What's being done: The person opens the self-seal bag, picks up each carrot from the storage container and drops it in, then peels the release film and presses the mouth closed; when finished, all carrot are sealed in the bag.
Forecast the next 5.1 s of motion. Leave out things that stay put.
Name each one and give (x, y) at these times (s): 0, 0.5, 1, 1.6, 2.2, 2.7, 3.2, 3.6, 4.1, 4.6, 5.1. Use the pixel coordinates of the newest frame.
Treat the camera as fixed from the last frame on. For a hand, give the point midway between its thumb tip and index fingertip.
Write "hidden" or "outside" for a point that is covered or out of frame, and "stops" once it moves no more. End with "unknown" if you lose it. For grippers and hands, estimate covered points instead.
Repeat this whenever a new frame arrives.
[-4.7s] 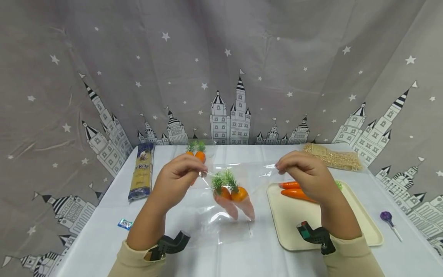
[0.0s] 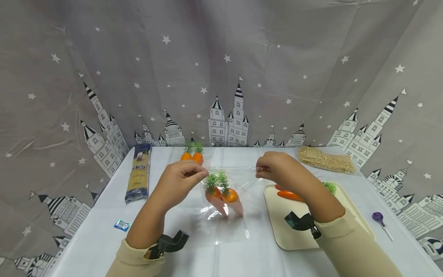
clear bag with two carrots: (226, 196) (227, 196) (228, 196) (229, 197) (228, 196) (230, 183) (230, 158) (231, 160) (231, 164) stops
left hand: (200, 175) (199, 178) (199, 179) (214, 192) (218, 200) (213, 183) (214, 155) (214, 154) (214, 162) (213, 154) (212, 175)
right hand: (249, 178) (258, 174) (262, 173) (262, 175) (241, 196) (229, 190) (227, 163) (230, 160) (232, 166) (238, 166) (237, 173)

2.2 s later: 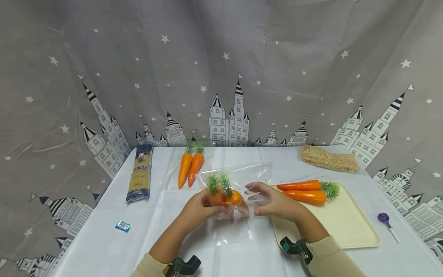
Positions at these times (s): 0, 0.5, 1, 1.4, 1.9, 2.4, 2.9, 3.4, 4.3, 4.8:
clear bag with two carrots: (228, 196) (229, 183) (230, 158) (232, 159) (232, 164) stops
left hand: (218, 200) (213, 183) (214, 155) (215, 154) (215, 161) (213, 154) (212, 175) (210, 219) (216, 213) (217, 219)
right hand: (240, 197) (229, 190) (227, 163) (230, 159) (233, 166) (239, 165) (238, 173) (231, 211) unknown

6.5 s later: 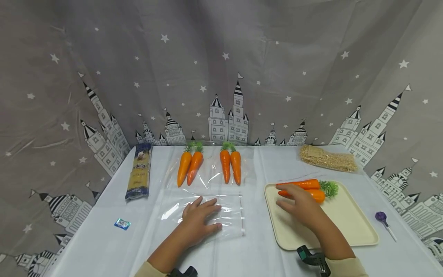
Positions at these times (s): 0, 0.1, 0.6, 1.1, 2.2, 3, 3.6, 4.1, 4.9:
orange carrot with green top: (313, 195) (313, 195) (313, 195) (313, 195) (303, 198) (305, 196) (304, 194) (296, 190) (265, 203)
right hand: (267, 194) (274, 193) (306, 196) (315, 198) (307, 198) (309, 196) (309, 192) (301, 187) (272, 199)

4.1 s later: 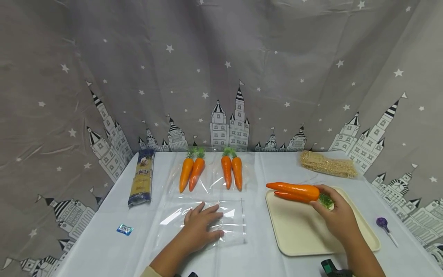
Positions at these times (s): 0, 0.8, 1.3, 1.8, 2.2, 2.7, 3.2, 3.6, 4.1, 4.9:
orange carrot with green top: (298, 191) (269, 206) (254, 210) (244, 208) (237, 207) (230, 208) (229, 210) (228, 209) (227, 209) (228, 213)
right hand: (303, 191) (273, 203) (258, 207) (247, 207) (239, 204) (231, 207) (228, 208) (227, 208) (228, 207) (262, 192)

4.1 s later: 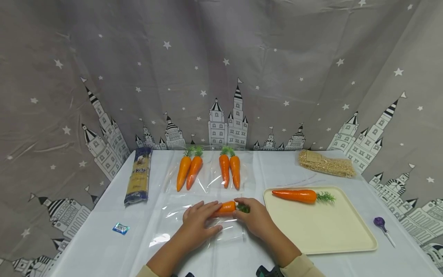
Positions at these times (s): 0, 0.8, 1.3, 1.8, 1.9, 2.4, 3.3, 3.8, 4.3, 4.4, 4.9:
orange carrot with green top: (298, 195) (298, 195) (298, 195) (298, 195) (298, 195) (299, 195) (297, 198) (298, 197) (296, 197) (295, 197) (287, 201)
right hand: (225, 206) (260, 192) (286, 192) (302, 194) (304, 194) (300, 194) (298, 197) (300, 197) (297, 196) (296, 196) (289, 200)

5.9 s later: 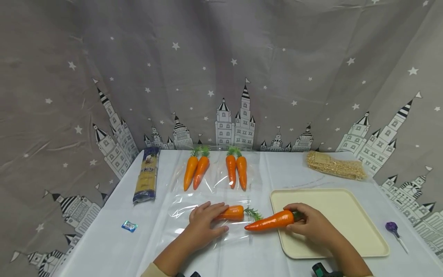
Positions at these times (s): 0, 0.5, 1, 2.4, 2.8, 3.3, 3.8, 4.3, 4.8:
orange carrot with green top: (274, 222) (263, 225) (250, 227) (235, 226) (233, 229) (231, 230) stops
right hand: (276, 217) (264, 220) (251, 224) (238, 226) (237, 230) (234, 232) (231, 232) (240, 227) (230, 256)

